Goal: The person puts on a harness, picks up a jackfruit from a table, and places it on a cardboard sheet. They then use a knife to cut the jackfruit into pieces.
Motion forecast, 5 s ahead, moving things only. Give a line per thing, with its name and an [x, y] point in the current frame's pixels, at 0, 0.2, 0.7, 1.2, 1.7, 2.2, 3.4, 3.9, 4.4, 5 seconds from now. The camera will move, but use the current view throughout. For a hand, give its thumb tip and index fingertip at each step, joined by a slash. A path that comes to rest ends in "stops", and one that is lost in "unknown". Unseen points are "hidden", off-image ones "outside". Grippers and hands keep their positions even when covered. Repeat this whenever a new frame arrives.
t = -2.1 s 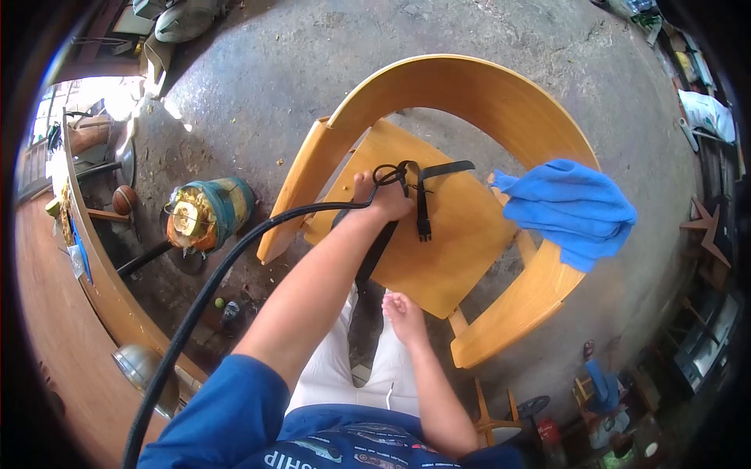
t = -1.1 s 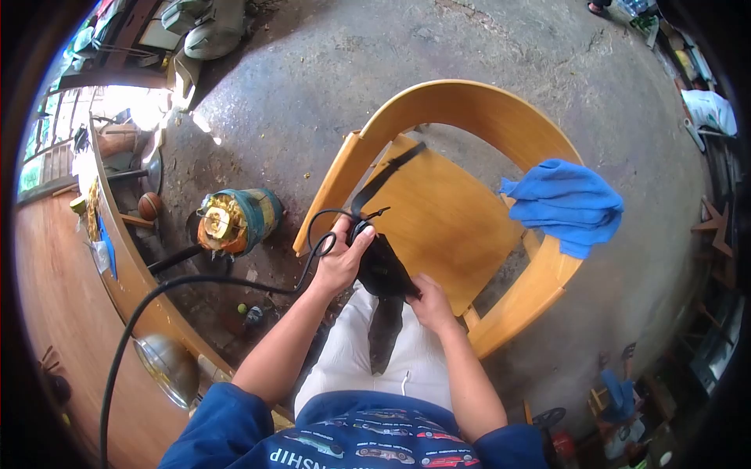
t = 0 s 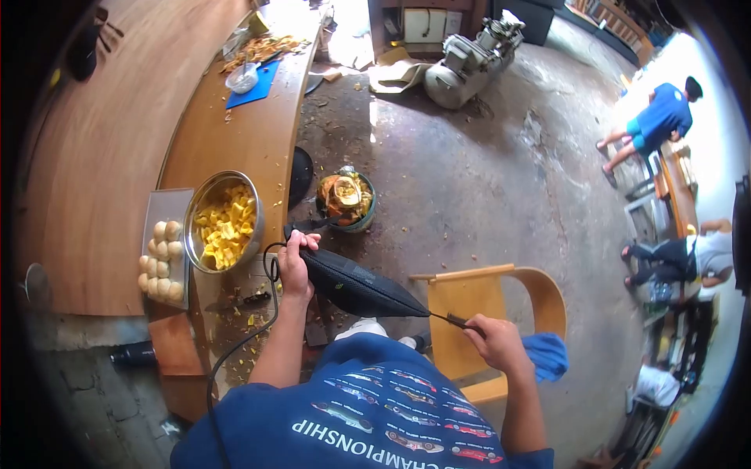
black waist pouch with strap: [358, 290] [337, 274] [256, 228] [251, 234] [275, 193] [363, 302] hidden hidden hidden hidden
left hand: [295, 232]/[305, 244] [276, 217]/[286, 220] [217, 209]/[227, 214] [250, 203]/[247, 200] [274, 201]/[267, 201] [372, 305]/[368, 313] [345, 361]/[354, 364] [321, 394]/[334, 390] [287, 356]/[295, 346] [339, 352]/[327, 315]
right hand: [468, 331]/[472, 327] [464, 307]/[462, 300] [382, 165]/[382, 168] [255, 191]/[253, 185] [315, 123]/[306, 120] [501, 183]/[498, 185] [550, 167]/[542, 168] [456, 155]/[460, 174] [345, 144]/[352, 160] [320, 164]/[324, 171]

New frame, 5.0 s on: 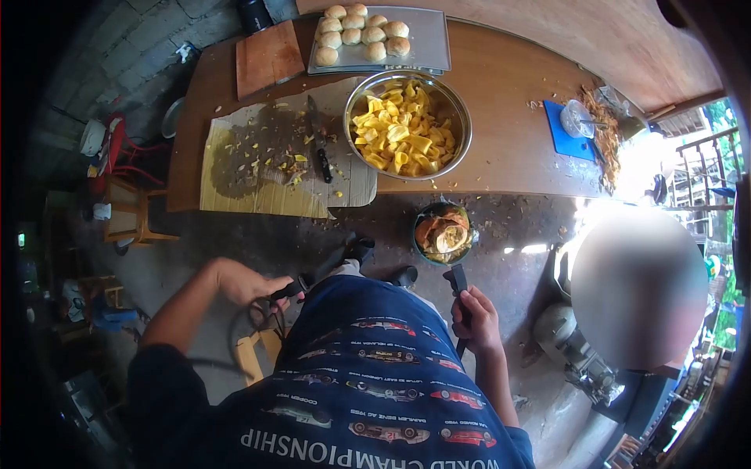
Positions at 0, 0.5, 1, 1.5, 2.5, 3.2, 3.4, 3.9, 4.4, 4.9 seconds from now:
steel bowl of jackfruit pieces: [407, 125] [407, 125] [407, 125] [407, 125] [407, 125] [407, 125] [407, 125] [407, 125] [408, 125] [466, 115]
left hand: [266, 324]/[302, 300] [347, 273]/[347, 291] [377, 282]/[390, 292] [384, 293]/[384, 303] [386, 260]/[385, 258] [379, 278]/[379, 276] [361, 280]/[363, 277] [354, 251]/[355, 239] [363, 154]/[350, 151] [448, 148]/[427, 144]
right hand: [467, 292]/[458, 295] [444, 285]/[439, 301] [423, 288]/[416, 303] [418, 290]/[411, 306] [408, 282]/[405, 298] [393, 270]/[393, 285] [381, 262]/[381, 275] [428, 269]/[417, 274] [488, 297]/[492, 296] [529, 275]/[533, 270]

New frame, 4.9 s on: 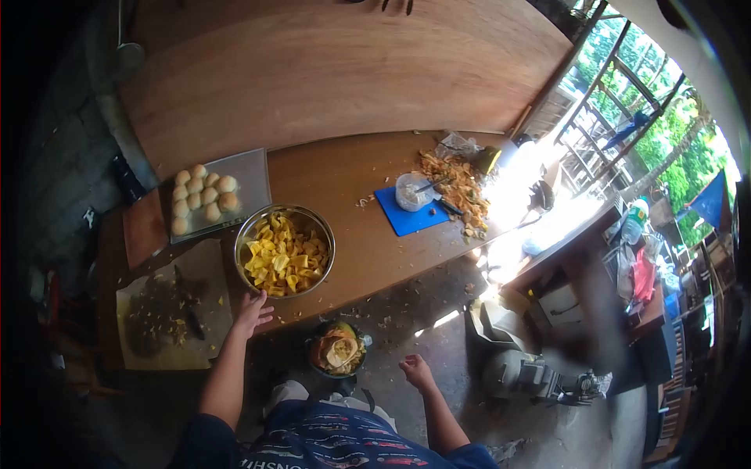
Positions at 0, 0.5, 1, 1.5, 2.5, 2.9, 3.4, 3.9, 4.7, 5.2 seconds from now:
steel bowl of jackfruit pieces: [284, 251] [298, 238] stops
left hand: [264, 293]/[256, 291] [250, 347]/[245, 341] [173, 342]/[166, 339] [149, 367]/[151, 373] [154, 348]/[144, 342] [192, 326]/[186, 327] [195, 320]/[189, 319] [177, 340]/[174, 338] [212, 385]/[208, 384] [271, 357]/[269, 352]
right hand: [400, 364]/[407, 358] [407, 398]/[412, 395] [270, 329]/[276, 323] [182, 324]/[188, 312] [185, 298]/[189, 293] [185, 303]/[191, 298] [198, 289]/[201, 289] [316, 337]/[321, 337] [398, 384]/[407, 376] [437, 435]/[447, 432]

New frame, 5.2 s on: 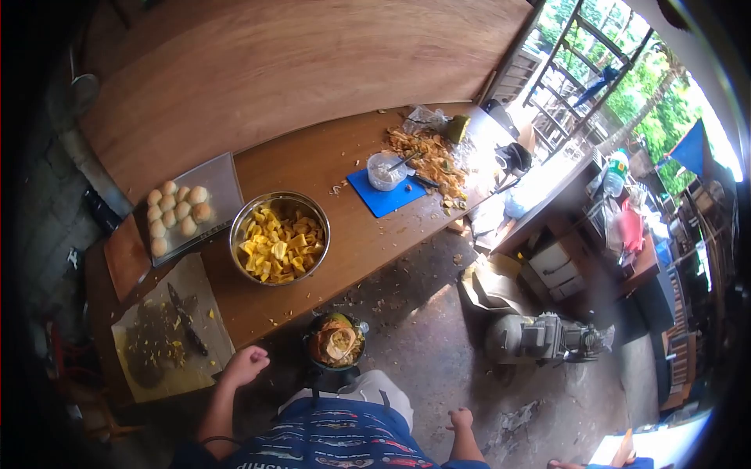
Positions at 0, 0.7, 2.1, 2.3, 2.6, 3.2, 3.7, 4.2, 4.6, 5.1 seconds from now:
green jackfruit chunk with stem: [455, 128] [455, 128] hidden [460, 126] [473, 123] [499, 87] [495, 64] [455, 90] [445, 101] [455, 102]
clear plastic bag: [429, 121] [429, 121] hidden [451, 162] [449, 154] [460, 125] [448, 106] [455, 127] [450, 137] [452, 147]
left hand: [267, 362]/[264, 358] [442, 296]/[434, 291] unknown
right hand: [448, 413]/[458, 408] [514, 344]/[517, 342] unknown

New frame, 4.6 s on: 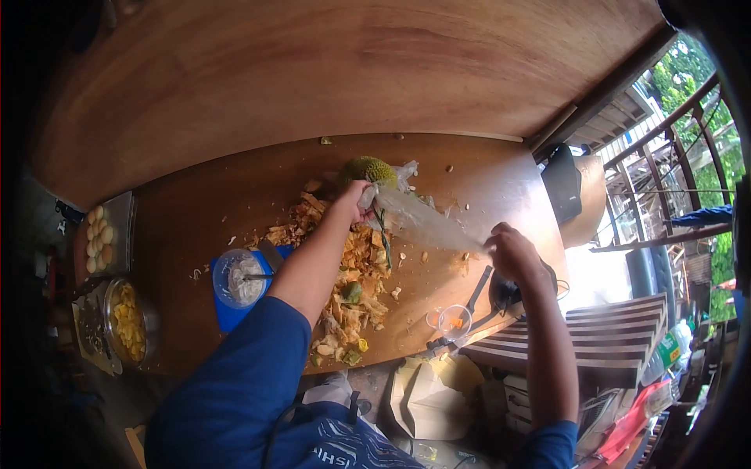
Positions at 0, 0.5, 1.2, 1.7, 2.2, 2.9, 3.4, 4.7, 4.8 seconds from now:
green jackfruit chunk with stem: [368, 178] [389, 188] [404, 192] [401, 203] [401, 203] [401, 203] [401, 203] [401, 203] [407, 212]
clear plastic bag: [422, 217] [426, 225] [443, 214] [437, 207] [419, 199] [417, 178] [445, 155] [574, 133] [545, 167]
left hand: [370, 182]/[374, 190] [405, 227]/[401, 221] [408, 217]/[404, 198] [406, 187]/[402, 189] [417, 170]/[417, 164] [459, 97]/[457, 98] [434, 174]/[424, 119] [425, 147]/[424, 139] [417, 179]/[417, 173]
right hand: [496, 251]/[489, 245] [397, 214]/[402, 212] [454, 176]/[457, 169] [465, 173]/[464, 178] [425, 192]/[432, 193] [433, 147]/[432, 141] [473, 111]/[469, 126] [608, 144]/[606, 142] [573, 171]/[575, 173]

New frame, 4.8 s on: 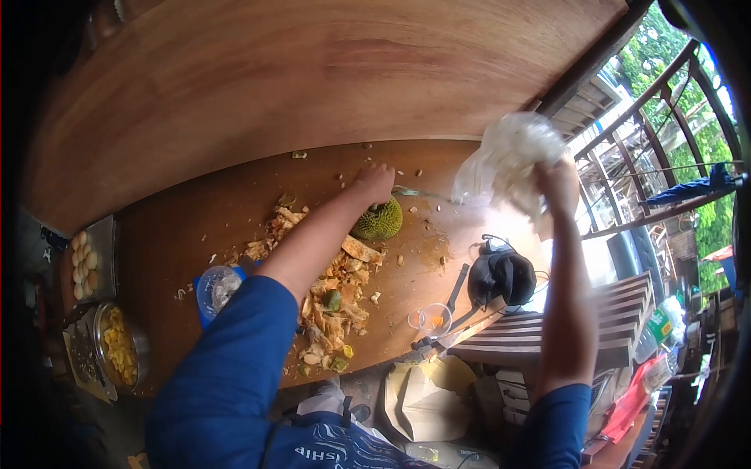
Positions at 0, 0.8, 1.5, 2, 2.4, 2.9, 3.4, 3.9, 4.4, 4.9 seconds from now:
large black-handled knife: hidden hidden hidden [93, 361] [93, 361] [93, 361] [91, 355] [89, 370] [93, 386] [97, 384]
green jackfruit chunk with stem: [377, 217] [380, 208] [256, 297] hidden hidden hidden [60, 361] [70, 350] [77, 357] [86, 361]
clear plastic bag: [510, 162] [441, 225] [441, 225] [441, 225] [441, 225] hidden hidden hidden hidden hidden
left hand: [385, 184]/[385, 179] [373, 196]/[358, 188] [220, 280]/[247, 289] unknown
right hand: [536, 162]/[538, 163] [507, 297]/[518, 282] [473, 418]/[479, 406] [394, 455]/[394, 442] [256, 441]/[261, 429] [128, 416]/[130, 409] [94, 370]/[99, 366] [94, 386]/[96, 383] [97, 402]/[100, 401] [102, 401]/[105, 400]

